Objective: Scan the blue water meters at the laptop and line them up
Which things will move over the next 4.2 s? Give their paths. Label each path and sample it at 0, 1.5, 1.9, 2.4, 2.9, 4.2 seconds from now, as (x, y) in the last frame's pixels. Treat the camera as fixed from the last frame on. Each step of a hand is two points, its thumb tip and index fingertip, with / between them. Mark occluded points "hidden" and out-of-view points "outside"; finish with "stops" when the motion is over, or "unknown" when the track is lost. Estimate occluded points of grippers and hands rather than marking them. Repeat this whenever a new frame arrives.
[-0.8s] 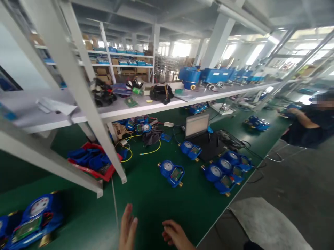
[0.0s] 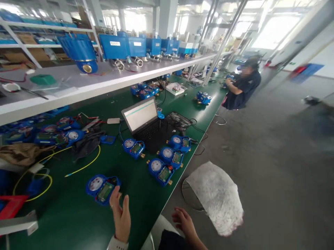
blue water meter: (172, 157) (174, 158) (173, 158) (173, 159) (180, 160) (137, 223)
left hand: (128, 193)/(120, 186) (157, 171)/(151, 174) (156, 172)/(151, 174) (156, 171)/(153, 174) (160, 170)/(151, 169) (121, 244)/(131, 220)
right hand: (176, 206)/(175, 207) (177, 152)/(177, 153) (177, 153)/(176, 154) (175, 154)/(175, 157) (183, 155)/(182, 157) (150, 185)/(143, 191)

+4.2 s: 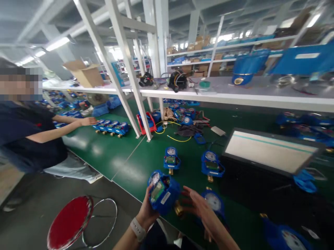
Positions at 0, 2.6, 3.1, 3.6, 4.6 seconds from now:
blue water meter: (163, 192) (122, 127) stops
blue water meter: (213, 208) (213, 208) (213, 208) (213, 208) (206, 208)
blue water meter: (286, 238) (286, 238) (286, 238) (286, 238) outside
right hand: (191, 191)/(183, 187) (138, 181)/(136, 188) (186, 239)/(182, 245) (204, 237)/(199, 236) (310, 249)/outside

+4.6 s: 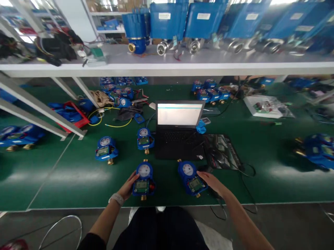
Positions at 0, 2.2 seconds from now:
blue water meter: (143, 180) (170, 184)
left hand: (139, 174)/(138, 171) (102, 147)/(106, 147)
right hand: (196, 171)/(195, 174) (194, 196)/(195, 200)

